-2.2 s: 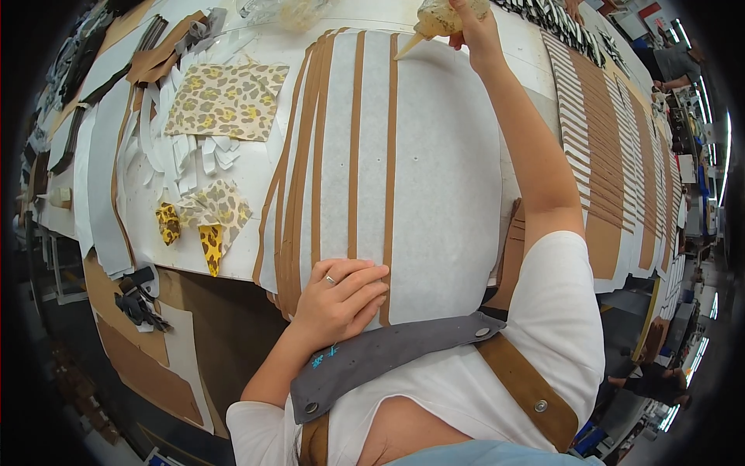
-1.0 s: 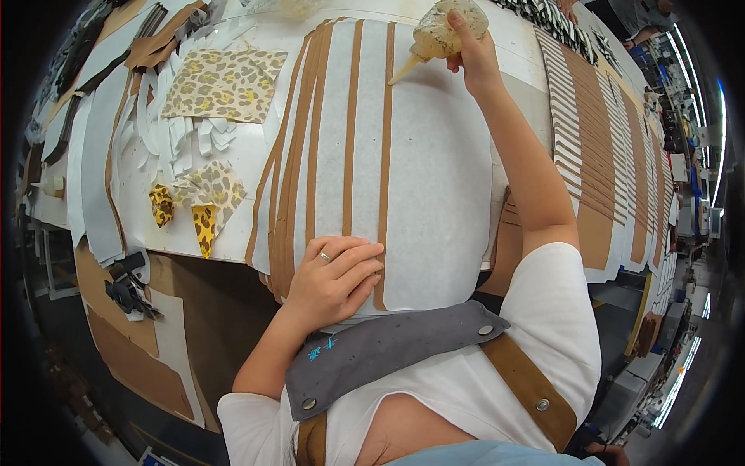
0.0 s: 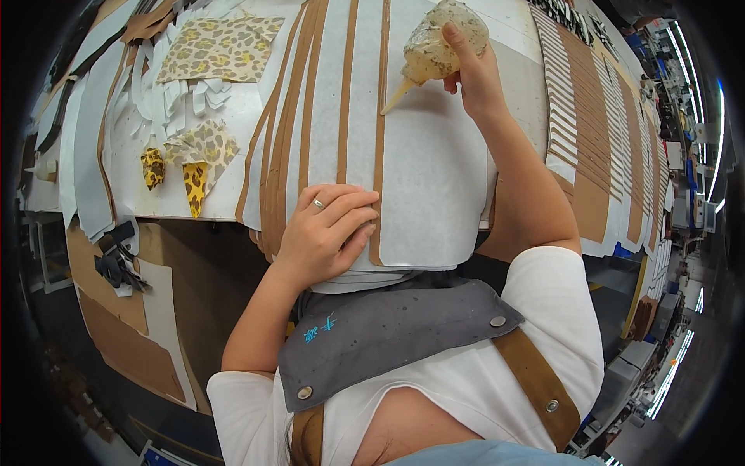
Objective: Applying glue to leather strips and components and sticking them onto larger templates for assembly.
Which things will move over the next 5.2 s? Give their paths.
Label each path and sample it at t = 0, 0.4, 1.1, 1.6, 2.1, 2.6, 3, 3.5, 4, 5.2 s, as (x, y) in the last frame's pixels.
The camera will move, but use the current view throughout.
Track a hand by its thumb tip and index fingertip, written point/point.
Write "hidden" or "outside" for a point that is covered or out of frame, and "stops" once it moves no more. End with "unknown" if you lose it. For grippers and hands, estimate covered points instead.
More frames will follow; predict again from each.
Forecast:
translucent glue squeeze bottle: (442, 44) (442, 77) (449, 160) (466, 160) (457, 175) (475, 1) outside outside outside (409, 3)
left hand: (364, 228)/(370, 219) (362, 222)/(366, 213) (353, 209)/(359, 203) (353, 208)/(359, 202) (348, 205)/(355, 196) (277, 209)/(277, 194) (330, 247)/(333, 236) (332, 248)/(333, 239) unknown
right hand: (449, 24)/(442, 32) (451, 57)/(441, 61) (448, 165)/(454, 125) (489, 150)/(458, 131) (471, 178)/(472, 137) outside outside outside outside outside

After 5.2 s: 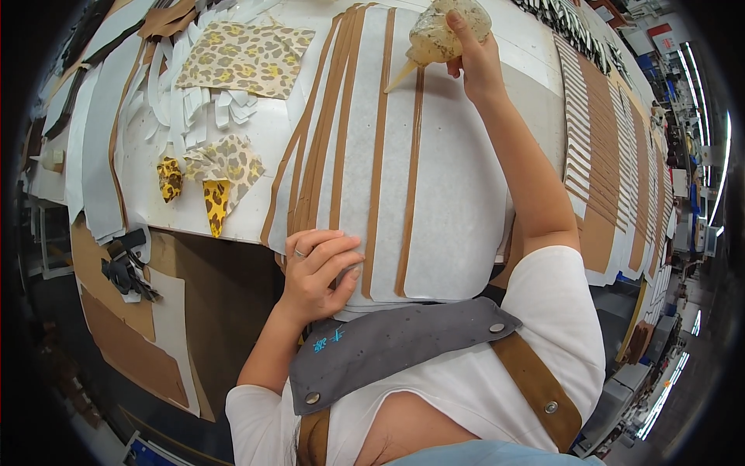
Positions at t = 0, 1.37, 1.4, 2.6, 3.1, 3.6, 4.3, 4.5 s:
translucent glue squeeze bottle: (446, 31) (440, 177) (441, 183) (490, 136) outside outside outside outside
left hand: (354, 269)/(356, 259) (346, 252)/(350, 245) (345, 251)/(349, 245) (325, 251)/(327, 243) (336, 264)/(338, 256) unknown
right hand: (456, 10)/(446, 15) (442, 176)/(444, 148) (444, 185)/(446, 152) (528, 121)/(466, 101) outside outside outside outside

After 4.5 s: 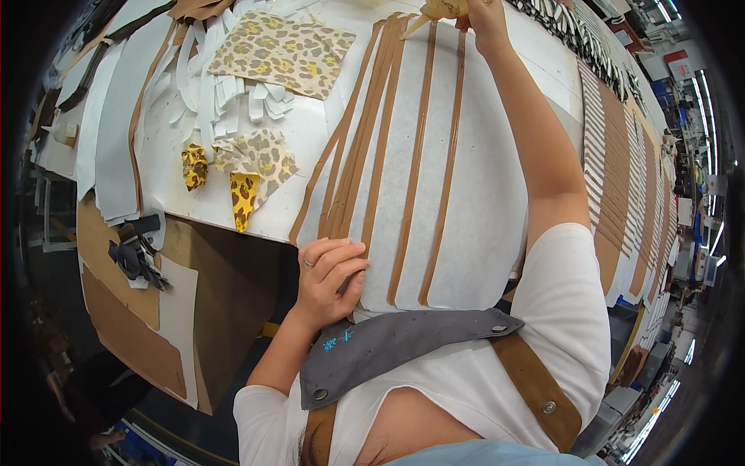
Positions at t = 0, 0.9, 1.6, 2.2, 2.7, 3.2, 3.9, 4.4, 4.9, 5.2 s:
translucent glue squeeze bottle: (449, 7) (467, 31) (458, 49) (451, 89) (442, 135) (437, 198) (464, 185) (466, 197) (551, 19) outside
left hand: (361, 273)/(365, 264) (363, 273)/(364, 258) (337, 262)/(335, 248) (336, 258)/(333, 246) (331, 261)/(327, 246) (333, 265)/(325, 246) (339, 275)/(327, 244) (332, 273)/(318, 246) (333, 267)/(335, 256) (338, 271)/(341, 260)
right hand: outside (487, 12)/(458, 19) (472, 24)/(464, 26) (462, 66)/(452, 65) (450, 120)/(441, 112) (435, 205)/(444, 165) (488, 184)/(466, 160) (510, 178)/(446, 173) (576, 23)/(548, 10) outside

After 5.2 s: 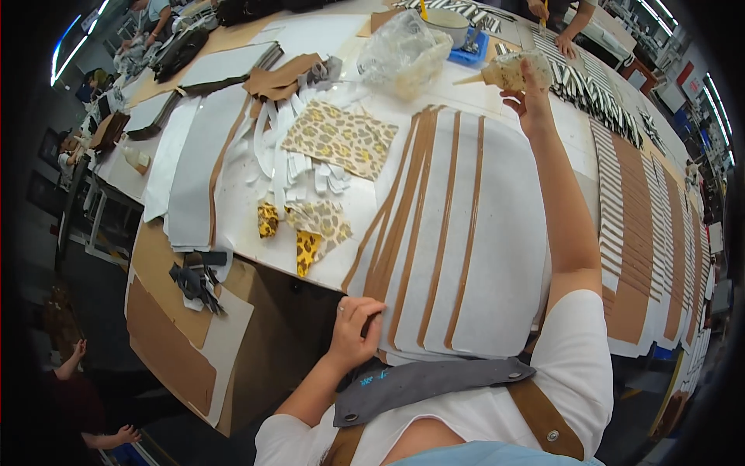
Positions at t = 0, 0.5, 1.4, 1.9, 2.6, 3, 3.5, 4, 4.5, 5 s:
translucent glue squeeze bottle: (514, 71) (493, 63) (476, 76) (477, 88) (478, 122) (477, 150) (470, 202) (458, 260) (466, 325) (579, 99)
left hand: (377, 318)/(381, 307) (378, 319)/(378, 303) (379, 321)/(377, 306) (379, 320)/(378, 305) (377, 318)/(378, 302) (378, 315)/(378, 299) (377, 310)/(377, 296) (379, 307)/(379, 293) (378, 307)/(378, 293) (362, 298)/(365, 287)
right hand: (524, 61)/(516, 65) (492, 51)/(494, 56) (475, 58)/(473, 65) (479, 67)/(476, 76) (480, 102)/(478, 106) (477, 135)/(475, 137) (470, 193)/(471, 182) (452, 267)/(463, 234) (441, 312)/(445, 280) (596, 102)/(582, 90)

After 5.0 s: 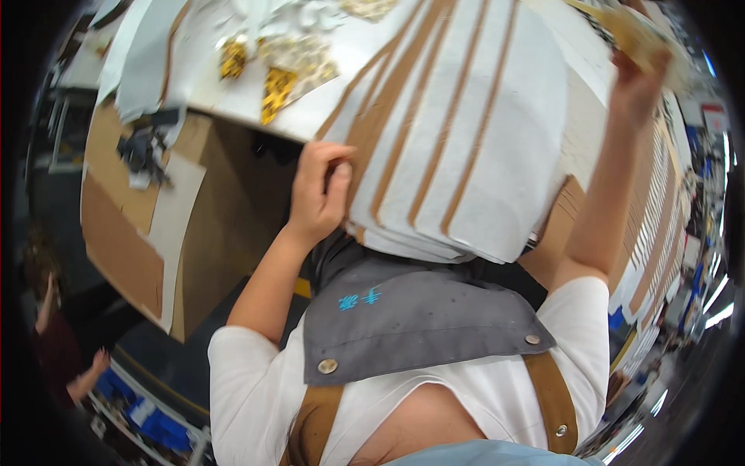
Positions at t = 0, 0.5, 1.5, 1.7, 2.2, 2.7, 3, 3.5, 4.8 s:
translucent glue squeeze bottle: (640, 41) (585, 12) outside outside outside (543, 12) (541, 31) (536, 74) (536, 135)
left hand: (342, 166)/(348, 152) (329, 118)/(327, 102) (313, 111)/(313, 97) (313, 109)/(314, 97) (316, 109)/(316, 96) (317, 103)/(316, 93) (318, 105)/(318, 92) (320, 99)/(320, 86) (388, 258)/(379, 279)
right hand: (659, 54)/(644, 37) (600, 5)/(587, 7) outside outside outside outside (552, 15)/(541, 17) (544, 60)/(530, 62) (552, 132)/(534, 118)

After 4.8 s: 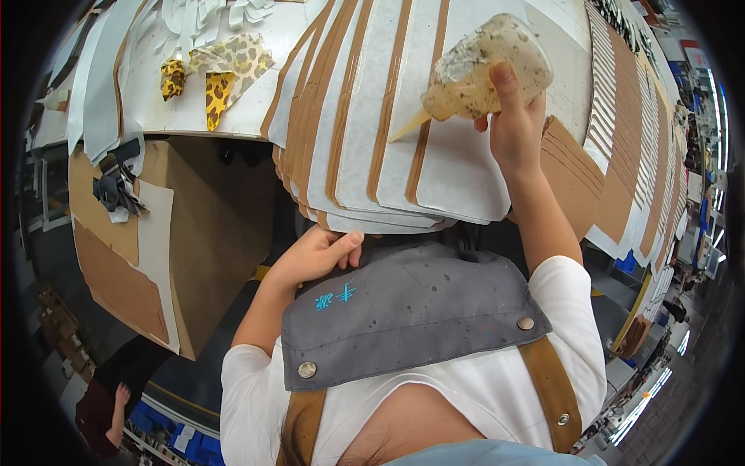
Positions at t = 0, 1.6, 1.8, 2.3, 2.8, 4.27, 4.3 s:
translucent glue squeeze bottle: (487, 70) (681, 68) (625, 7) outside outside outside outside
left hand: (362, 234)/(361, 259) (376, 247)/(388, 227) (424, 180)/(442, 146) (447, 76)/(443, 57) (442, 75)/(437, 59) (440, 80)/(437, 55) (439, 81)/(436, 55)
right hand: (500, 61)/(483, 54) (699, 92)/(676, 56) (645, 12)/outside outside outside outside outside

